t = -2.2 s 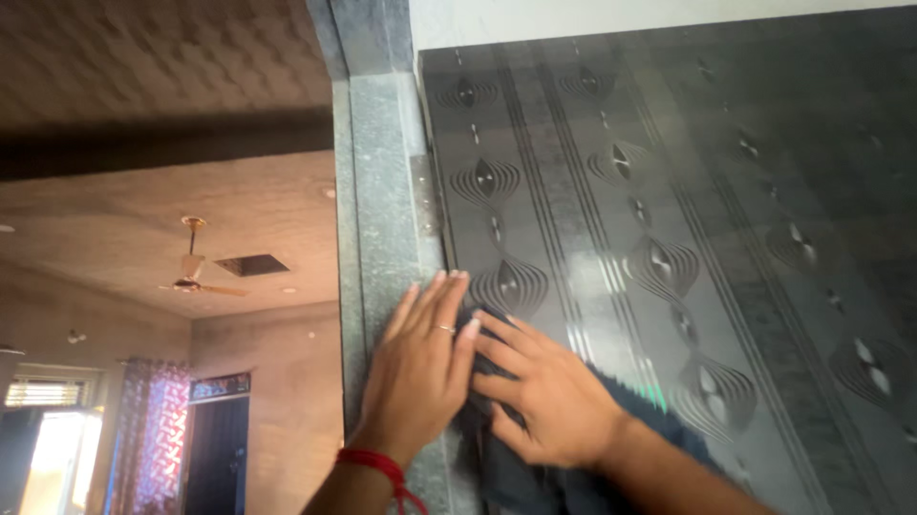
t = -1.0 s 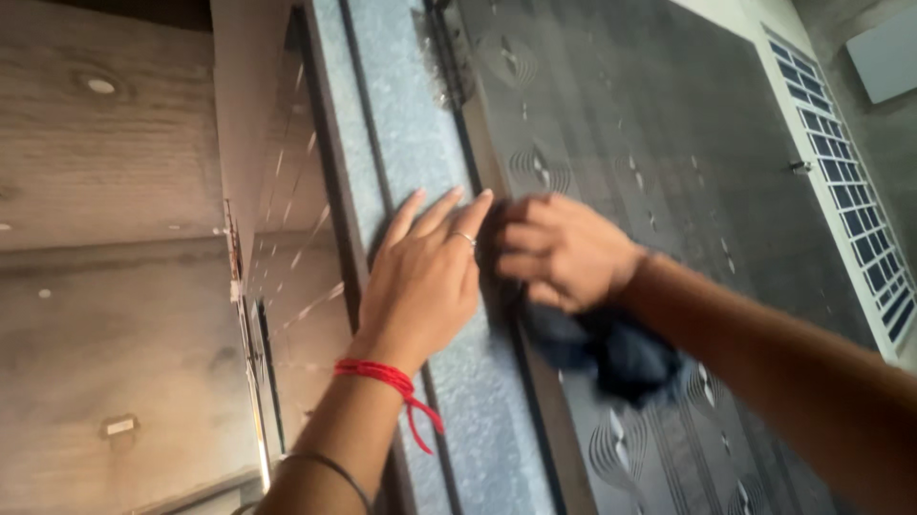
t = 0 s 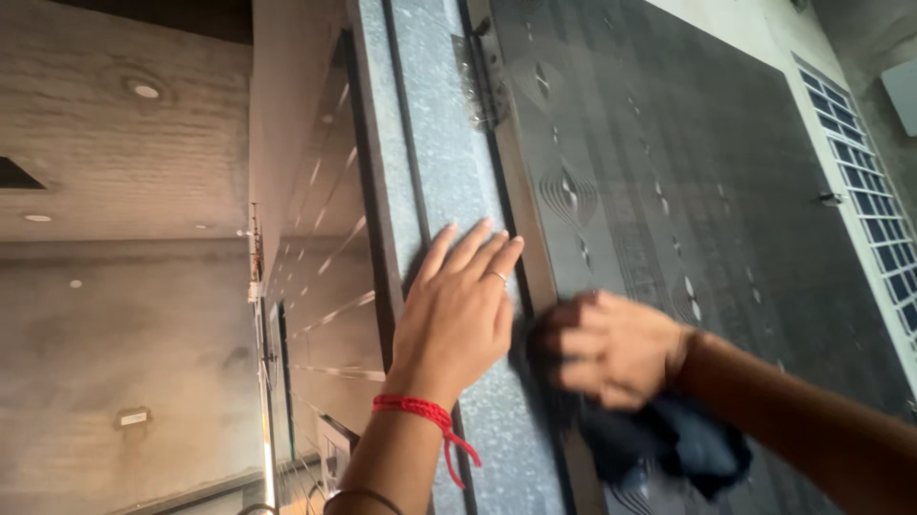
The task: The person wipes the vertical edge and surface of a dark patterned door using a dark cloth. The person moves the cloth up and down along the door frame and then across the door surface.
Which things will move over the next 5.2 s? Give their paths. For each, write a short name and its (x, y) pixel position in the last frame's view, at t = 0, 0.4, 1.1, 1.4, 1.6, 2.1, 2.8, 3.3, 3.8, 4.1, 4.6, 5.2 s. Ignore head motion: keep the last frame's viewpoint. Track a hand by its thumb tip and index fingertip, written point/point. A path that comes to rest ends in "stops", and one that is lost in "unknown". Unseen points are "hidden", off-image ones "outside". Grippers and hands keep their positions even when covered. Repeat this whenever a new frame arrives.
dark blue cloth: (645, 422) (611, 371) (638, 425) (611, 390) (610, 404) (638, 506) (633, 482) outside outside outside outside (617, 403)
left hand: (504, 290)/(513, 239) (502, 291)/(511, 233) (498, 298)/(512, 242) (494, 306)/(510, 249) (499, 310)/(513, 253) (526, 310)/(527, 260) (524, 320)/(524, 274) (532, 350)/(532, 290) (530, 346)/(531, 290) (533, 350)/(534, 291) (543, 342)/(543, 285) (546, 299)/(551, 236)
right hand: (595, 399)/(559, 378) (542, 308)/(526, 281) (573, 393)/(548, 372) (551, 339)/(530, 316) (542, 347)/(526, 317) (574, 463)/(555, 425) (554, 429)/(545, 395) outside (589, 505)/(572, 473) outside outside (622, 414)/(612, 392)

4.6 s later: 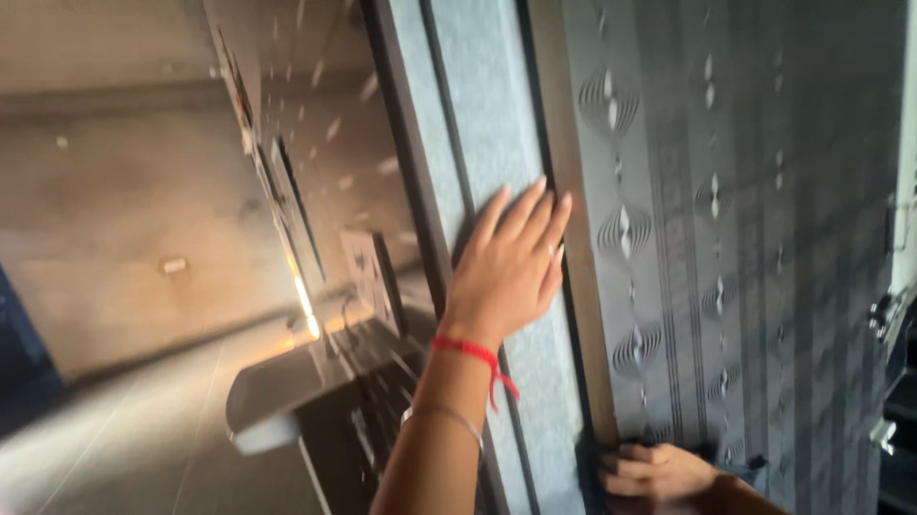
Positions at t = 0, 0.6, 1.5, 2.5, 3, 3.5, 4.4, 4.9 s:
dark blue cloth: (659, 479) (624, 303) outside outside outside outside outside outside
left hand: (562, 253)/(564, 197) (570, 217)/(580, 151) outside outside outside outside outside outside
right hand: (626, 500)/(612, 494) (628, 312)/(620, 293) outside (633, 37)/(627, 11) outside outside outside outside

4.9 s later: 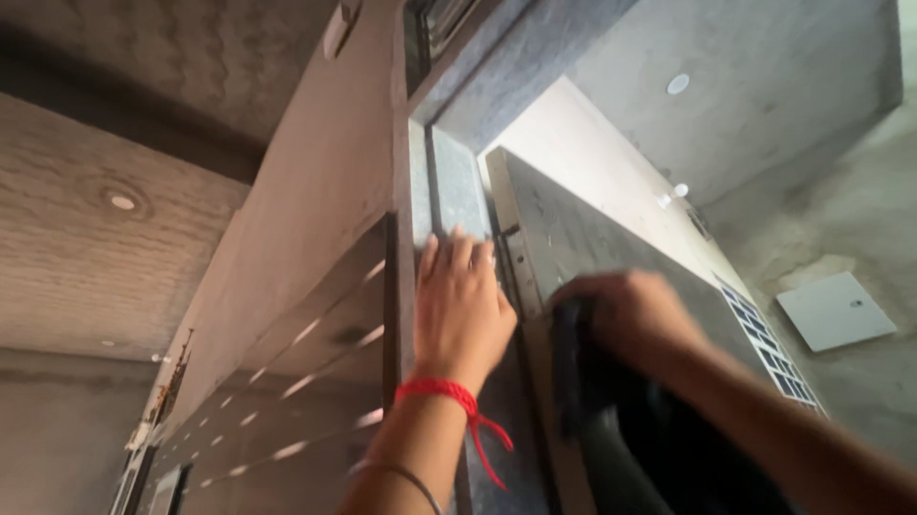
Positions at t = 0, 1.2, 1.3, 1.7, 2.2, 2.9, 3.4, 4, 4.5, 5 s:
dark blue cloth: (645, 415) (588, 379) (581, 376) (607, 314) (597, 399) (572, 426) outside outside outside outside
left hand: (492, 283)/(487, 243) (494, 258)/(478, 238) (495, 274)/(478, 239) (492, 285)/(482, 246) (491, 274)/(479, 249) (479, 321)/(469, 293) (495, 375)/(495, 343) (497, 402)/(505, 349) (484, 400)/(493, 320) (504, 415)/(501, 382)
right hand: (600, 308)/(562, 292) (535, 314)/(525, 306) (532, 306)/(520, 305) (511, 236)/(507, 239) (535, 312)/(511, 294) (537, 317)/(513, 301) (547, 476)/(515, 458) (551, 469)/(529, 456) (528, 426)/(501, 400) outside

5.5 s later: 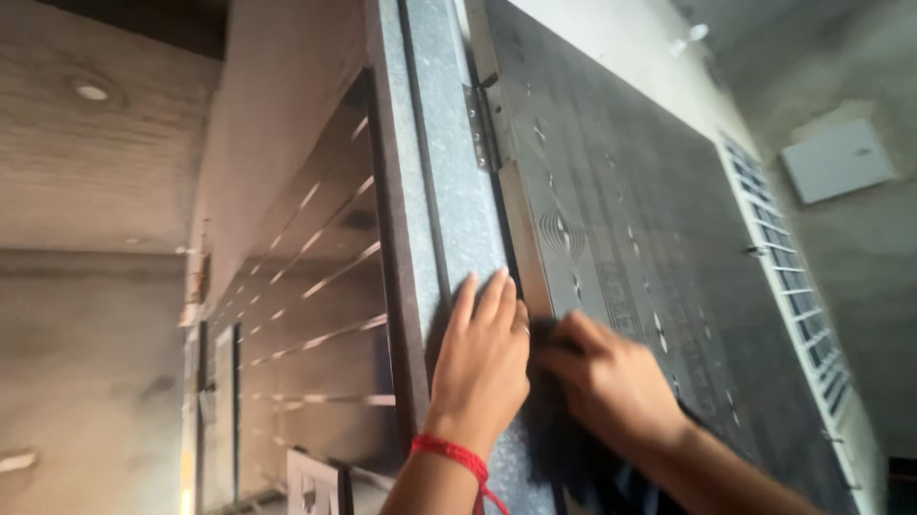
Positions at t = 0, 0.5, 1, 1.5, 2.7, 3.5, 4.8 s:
dark blue cloth: (595, 458) outside (558, 472) (548, 507) outside outside outside
left hand: (520, 343)/(515, 298) (522, 393)/(522, 347) (524, 383)/(519, 346) (538, 395)/(528, 350) (520, 386)/(518, 358) (520, 368)/(516, 345) (518, 372)/(514, 352)
right hand: (569, 372)/(541, 357) outside (547, 441)/(539, 425) (570, 504)/(562, 484) (545, 478)/(527, 452) (549, 467)/(539, 450) outside/(539, 500)

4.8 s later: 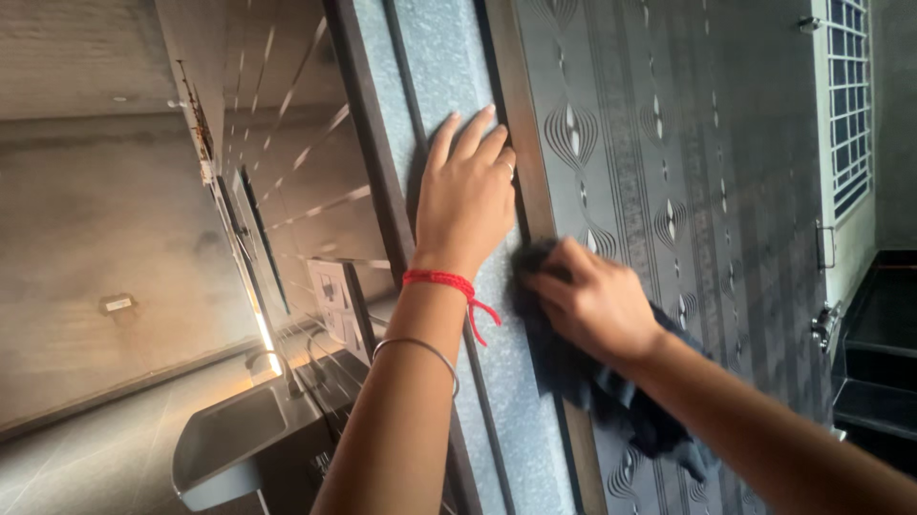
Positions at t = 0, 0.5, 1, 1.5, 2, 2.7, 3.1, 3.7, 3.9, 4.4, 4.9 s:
dark blue cloth: (609, 379) (612, 410) (586, 332) (587, 418) (583, 353) (606, 465) (622, 486) (573, 467) (588, 473) (567, 499) (566, 501)
left hand: (511, 170)/(507, 152) (517, 161)/(504, 100) (510, 179)/(498, 134) (523, 212)/(507, 167) (512, 205)/(500, 158) (542, 287)/(527, 236) (537, 287)/(521, 240) stops
right hand: (547, 296)/(530, 281) (571, 363)/(546, 344) (537, 271)/(518, 256) (559, 377)/(528, 354) (551, 282)/(528, 264) (588, 415)/(565, 391) (575, 421)/(568, 411) (580, 476)/(569, 461) (570, 422)/(565, 412) (587, 501)/(573, 481) (585, 482)/(561, 470)

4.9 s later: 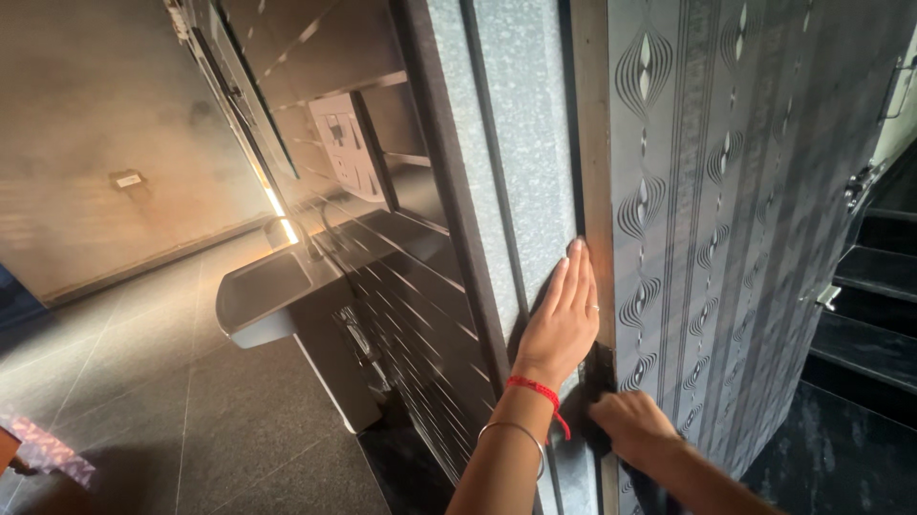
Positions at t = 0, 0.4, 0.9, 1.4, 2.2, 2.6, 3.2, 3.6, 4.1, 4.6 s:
dark blue cloth: (595, 436) (586, 427) (585, 429) (630, 457) (600, 421) (632, 385) (653, 309) (657, 265) (709, 264) (674, 193)
left hand: (592, 300)/(584, 256) (588, 306)/(579, 260) (594, 308)/(582, 264) (589, 299)/(582, 255) (592, 295)/(583, 251) (598, 319)/(597, 267) (642, 289)/(601, 248) (657, 273)/(616, 222) (586, 182)/(583, 119) (583, 129)/(565, 55)
right hand: (611, 424)/(592, 413) (593, 374)/(589, 359) (601, 401)/(590, 383) (602, 406)/(598, 402) (611, 438)/(596, 419) (657, 355)/(635, 332) (674, 276)/(663, 260) (659, 251)/(654, 215) (612, 264)/(598, 233) (613, 202)/(589, 175)

